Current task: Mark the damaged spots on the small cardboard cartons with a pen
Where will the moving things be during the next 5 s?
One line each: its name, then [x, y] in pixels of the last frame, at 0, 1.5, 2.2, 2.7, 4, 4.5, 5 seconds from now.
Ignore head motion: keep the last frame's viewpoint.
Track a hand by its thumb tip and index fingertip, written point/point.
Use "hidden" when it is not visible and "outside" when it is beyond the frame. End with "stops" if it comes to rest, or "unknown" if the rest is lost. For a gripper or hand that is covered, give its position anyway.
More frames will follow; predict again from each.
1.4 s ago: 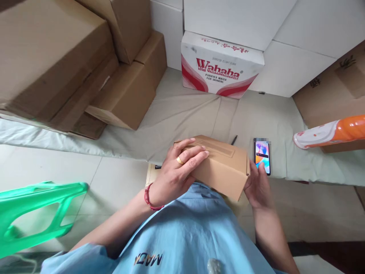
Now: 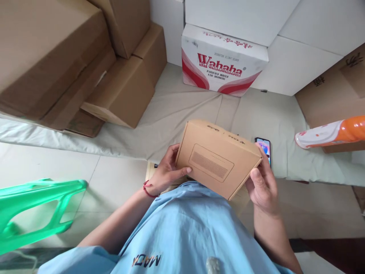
small flat brown carton with round logo: [218, 158] [201, 148] stops
black and white pen: hidden [236, 140] [245, 141] [232, 142] [233, 130] stops
left hand: [191, 168]/[185, 147] [215, 167]/[217, 158] [217, 171]/[218, 156] [218, 171]/[218, 156] [215, 170]/[220, 155] stops
right hand: [252, 168]/[254, 144] [234, 142]/[236, 138] [235, 124]/[230, 130] [220, 132]/[222, 130] [219, 130]/[219, 137] stops

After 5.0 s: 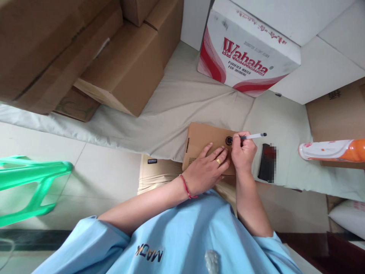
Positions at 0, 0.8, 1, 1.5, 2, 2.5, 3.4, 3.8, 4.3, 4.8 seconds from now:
right hand: [236, 133]/[234, 140] [237, 133]/[235, 138] [236, 133]/[234, 138] [239, 133]/[238, 138] [238, 133]/[236, 138] [238, 133]/[237, 137] [242, 135]/[240, 139] stops

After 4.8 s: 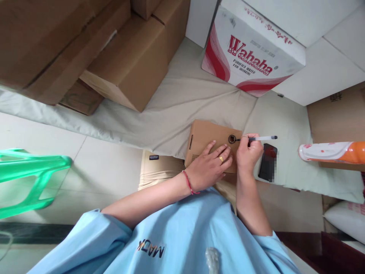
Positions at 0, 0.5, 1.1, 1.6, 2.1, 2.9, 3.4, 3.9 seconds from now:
black and white pen: [259, 139] [259, 139] [259, 139] [258, 139] [258, 138] [254, 138] [255, 138] [276, 151]
right hand: [245, 137]/[243, 139] [245, 136]/[242, 139] [246, 135]/[243, 139] [246, 135]/[243, 139] [243, 138]/[240, 141] [238, 134]/[236, 139] [239, 135]/[237, 140] [264, 143]/[260, 146]

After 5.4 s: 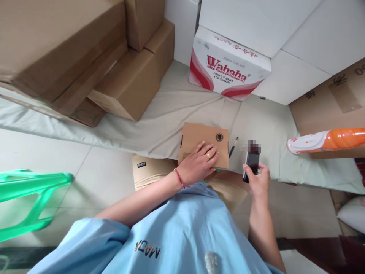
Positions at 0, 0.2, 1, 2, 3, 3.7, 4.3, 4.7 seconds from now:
small flat brown carton with round logo: [204, 145] [204, 145] [204, 145] [204, 145] [185, 127] [207, 142] [192, 127] [164, 72]
black smartphone: [252, 161] [232, 157] [221, 154] [259, 158] stops
left hand: [214, 169]/[218, 156] [214, 168]/[214, 154] [208, 163]/[214, 156] [169, 152]/[165, 156] [168, 147]/[157, 143] [181, 154]/[190, 148] [180, 143]/[164, 136] [172, 101]/[141, 84]
right hand: [244, 163]/[254, 164] [221, 167]/[238, 158] [209, 164]/[229, 155] [250, 162]/[263, 160] [223, 162]/[220, 161] [230, 156]/[220, 152] [209, 151]/[212, 140] [209, 149]/[208, 147]

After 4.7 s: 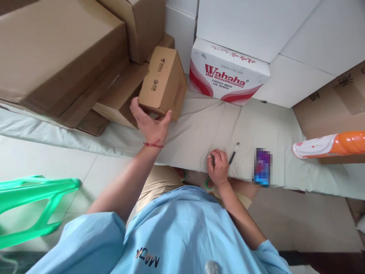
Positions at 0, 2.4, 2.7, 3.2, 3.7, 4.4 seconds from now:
small flat brown carton with round logo: [163, 84] hidden [175, 68] stops
long taped brown carton: [63, 53] [146, 104] [204, 147] [213, 149] [220, 157] [205, 153]
left hand: [172, 109]/[143, 94] [105, 146]/[124, 144] [176, 159]/[177, 162] [185, 156]/[183, 163] [202, 175]/[189, 152] [164, 148]/[171, 149]
right hand: [210, 156]/[208, 153] [227, 159]/[223, 161] [257, 172]/[254, 172] [253, 172]/[250, 170] unknown

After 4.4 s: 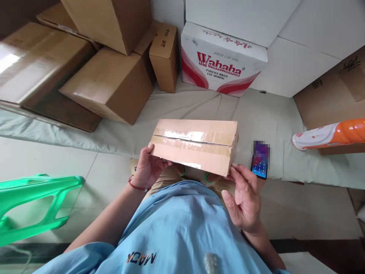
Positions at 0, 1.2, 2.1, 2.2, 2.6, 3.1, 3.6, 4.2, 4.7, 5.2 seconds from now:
long taped brown carton: [194, 145] [216, 158] [198, 157] [197, 156] [205, 154] [191, 143] [187, 143] [190, 141] stops
black and white pen: [232, 143] [232, 143] [232, 143] [232, 143] [232, 143] [232, 143] [237, 140] [243, 143] [249, 147] [260, 140]
left hand: [155, 143]/[164, 144] [170, 156]/[176, 134] [160, 143]/[162, 150] [163, 147]/[162, 147] [172, 156]/[161, 140] [156, 156]/[148, 153] [203, 159]/[211, 159] [211, 152]/[219, 145] stops
right hand: [224, 192]/[231, 171] [256, 168]/[251, 158] [232, 189]/[239, 172] [236, 191]/[238, 174] [248, 179]/[248, 161] [227, 163]/[228, 151] [236, 148]/[232, 141] [237, 149]/[234, 149] [253, 154]/[251, 152] [253, 143]/[245, 148]

